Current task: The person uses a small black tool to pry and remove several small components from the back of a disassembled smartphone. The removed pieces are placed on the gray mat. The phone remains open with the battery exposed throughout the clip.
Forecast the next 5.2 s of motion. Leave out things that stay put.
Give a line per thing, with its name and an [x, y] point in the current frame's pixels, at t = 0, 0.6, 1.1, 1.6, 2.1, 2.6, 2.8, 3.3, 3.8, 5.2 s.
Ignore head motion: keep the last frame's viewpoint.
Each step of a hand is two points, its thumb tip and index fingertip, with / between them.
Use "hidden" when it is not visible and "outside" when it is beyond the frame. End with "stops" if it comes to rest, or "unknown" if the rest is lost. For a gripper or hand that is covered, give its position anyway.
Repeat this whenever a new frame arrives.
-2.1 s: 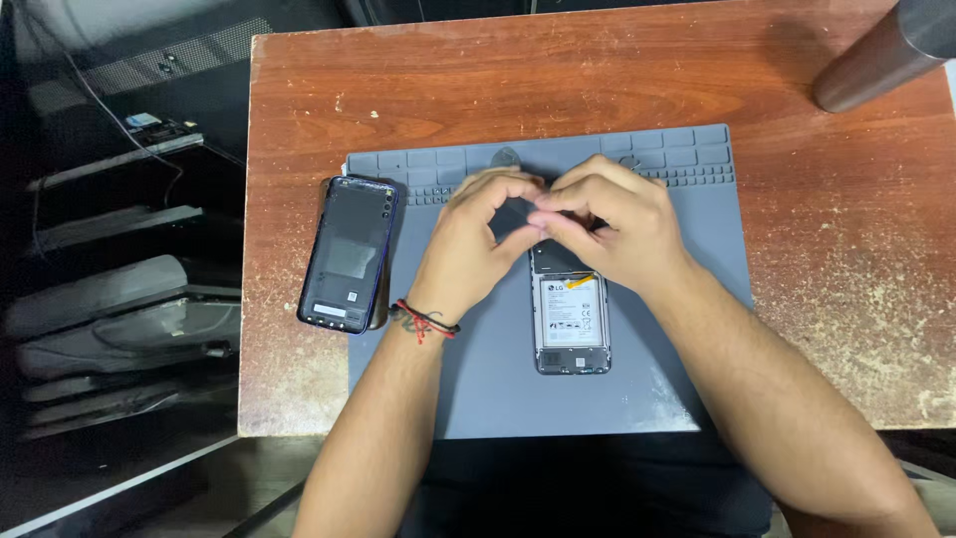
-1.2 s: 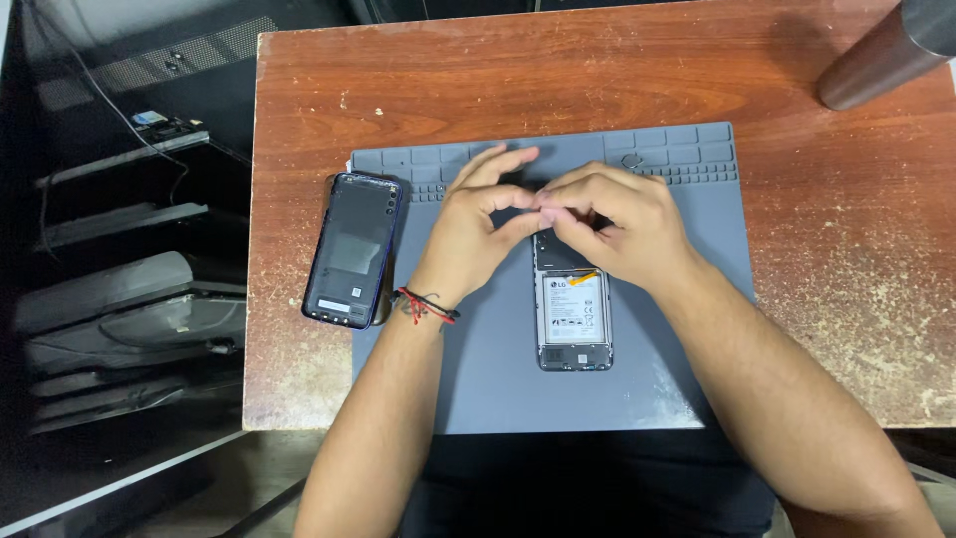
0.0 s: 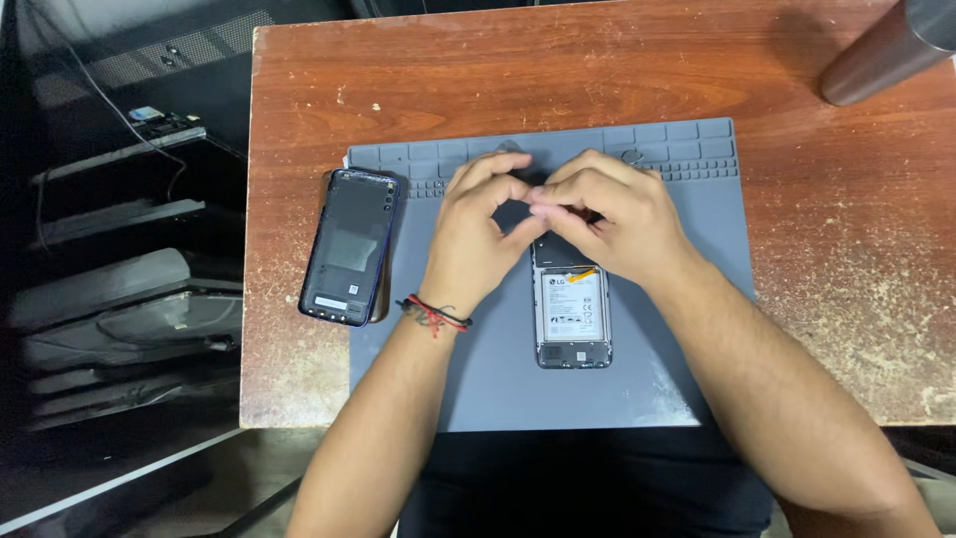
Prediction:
right hand: [541, 197]/[537, 199] [541, 199]/[543, 205] [541, 200]/[541, 206] [541, 202]/[546, 212] [540, 198]/[547, 206] [540, 202]/[550, 205] [542, 203]/[542, 208] [538, 201]/[540, 207] [557, 191]/[561, 159] [588, 183]/[594, 185]

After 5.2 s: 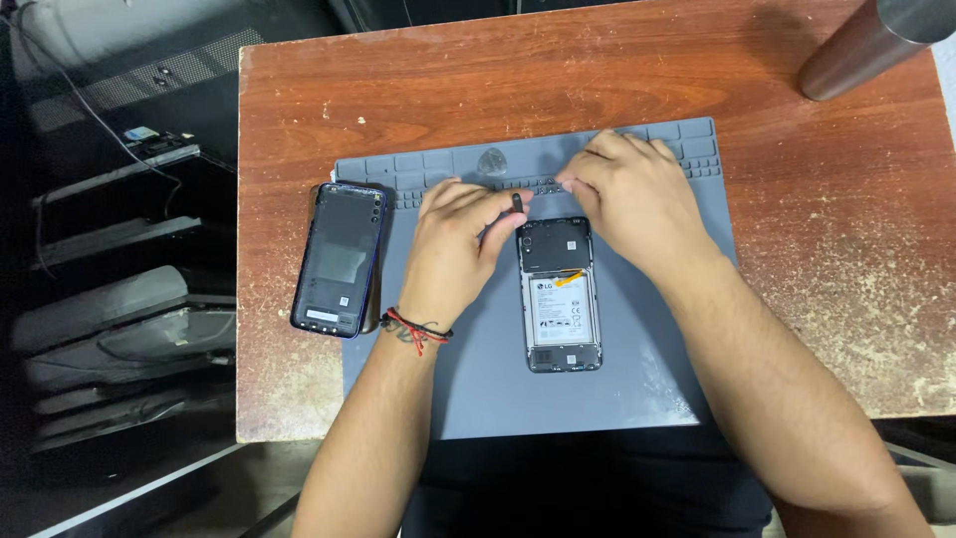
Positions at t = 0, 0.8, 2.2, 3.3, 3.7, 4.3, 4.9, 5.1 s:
small black screwdriver: [517, 203] [526, 214] [507, 194] [536, 209] [537, 210] [536, 207] [544, 212] [567, 201]
left hand: [524, 217]/[527, 195] [526, 223]/[529, 219] [515, 201]/[518, 190] [532, 219]/[535, 206] [535, 220]/[537, 207] [533, 220]/[538, 201] [548, 220]/[550, 201] [566, 214]/[572, 195]
right hand: [571, 185]/[576, 187] [569, 186]/[575, 186] [599, 195]/[615, 195] [588, 213]/[607, 223] [584, 219]/[594, 221] [588, 234]/[583, 222] [591, 218]/[589, 213] [589, 215]/[597, 217]

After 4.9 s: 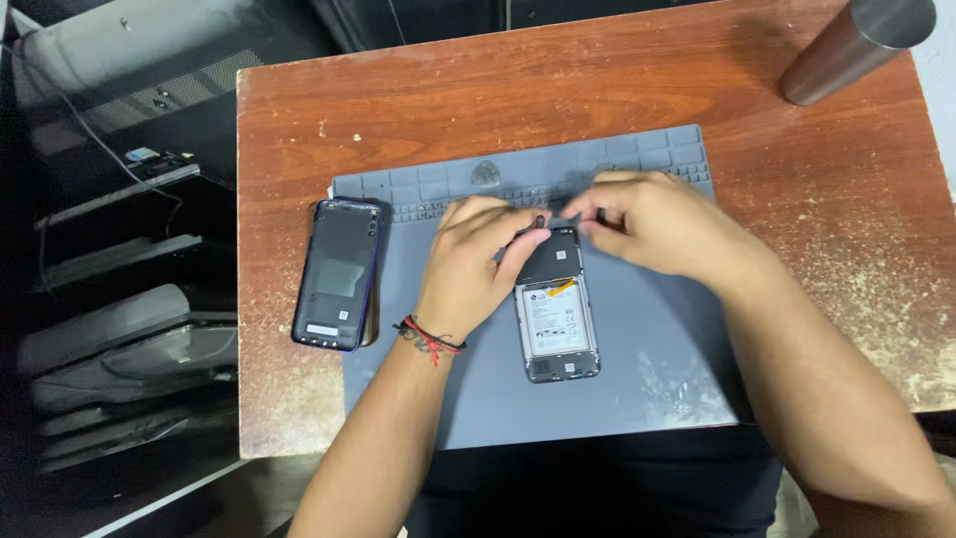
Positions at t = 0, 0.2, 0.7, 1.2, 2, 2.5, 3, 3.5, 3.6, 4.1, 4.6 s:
small black screwdriver: [538, 224] [559, 213] [582, 203] [579, 207] stops
left hand: [541, 232]/[543, 214] [558, 225]/[564, 207] [580, 218]/[581, 205] [578, 219]/[578, 207] [575, 222]/[578, 210] [588, 226]/[583, 205] [586, 220]/[578, 206] stops
right hand: [584, 228]/[581, 223] [582, 225]/[590, 226] [587, 204]/[580, 189] [588, 199]/[583, 196] [582, 200]/[575, 198] [579, 210]/[585, 207] [580, 209]/[588, 211] [578, 210]/[588, 213] [585, 208]/[585, 211] [582, 207]/[578, 207] [581, 210]/[583, 213]

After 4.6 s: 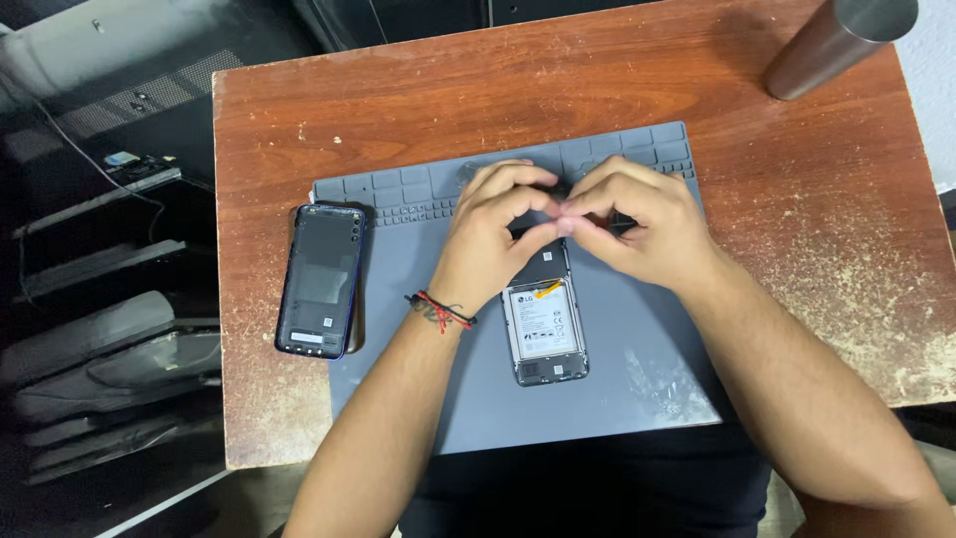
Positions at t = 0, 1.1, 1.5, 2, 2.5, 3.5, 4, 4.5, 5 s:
small black screwdriver: [562, 215] [560, 216] [561, 215] [558, 216] [560, 217] [559, 218] [560, 218] [558, 220] [485, 161]
left hand: [568, 227]/[559, 213] [568, 231]/[562, 210] [563, 223]/[563, 216] [566, 224]/[559, 221] [563, 226]/[563, 220] [566, 228]/[566, 225] [563, 231]/[564, 225] [564, 232]/[568, 223] [494, 175]/[512, 186]

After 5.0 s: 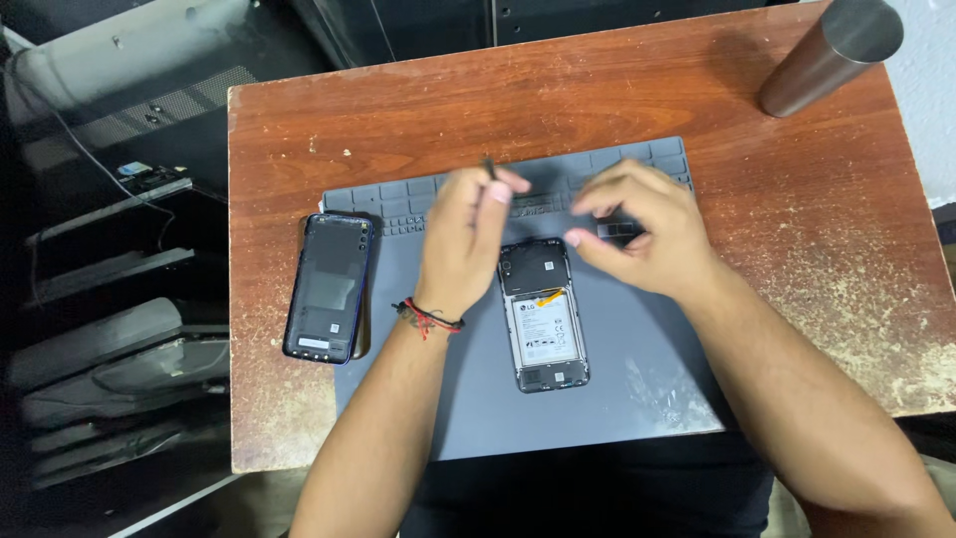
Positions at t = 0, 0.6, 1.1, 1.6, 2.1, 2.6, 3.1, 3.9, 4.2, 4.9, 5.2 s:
small black screwdriver: [490, 170] [448, 179] [437, 185] [426, 180] [425, 182] [431, 179] [437, 179] [443, 173] [503, 209] [521, 262] [516, 262]
left hand: [499, 184]/[516, 195] [445, 187]/[465, 207] [433, 190]/[455, 213] [423, 185]/[448, 210] [423, 187]/[446, 214] [429, 188]/[451, 213] [433, 189]/[456, 214] [441, 186]/[461, 214] [513, 219]/[517, 210] [531, 283]/[531, 277] [525, 282]/[528, 273]
right hand: [561, 234]/[570, 209] [537, 287]/[528, 238] [559, 223]/[555, 193] [545, 214]/[558, 213] [553, 205]/[563, 213] [541, 211]/[559, 221] [514, 281]/[529, 277] [528, 276]/[526, 286] [528, 229]/[526, 180] [527, 261]/[525, 245] [525, 257]/[522, 247]

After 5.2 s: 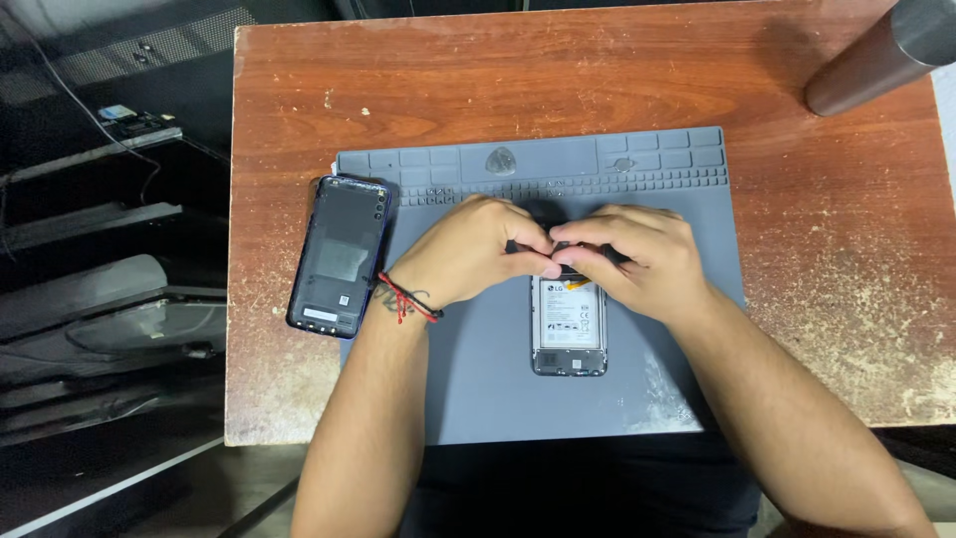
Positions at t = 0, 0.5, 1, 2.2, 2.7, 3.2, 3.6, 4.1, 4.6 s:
left hand: [554, 271]/[557, 262] [553, 272]/[556, 263] [551, 270]/[554, 261] [553, 282]/[544, 266] [547, 282]/[554, 254] [546, 278]/[550, 264] [547, 280]/[552, 260] [548, 285]/[553, 256] [541, 285]/[548, 264]
right hand: [560, 245]/[559, 234] [555, 245]/[553, 235] [553, 246]/[551, 235] [542, 270]/[553, 261] [551, 259]/[552, 262] [549, 264]/[543, 265] [543, 269]/[550, 264] [546, 261]/[548, 261] [549, 264]/[548, 267]

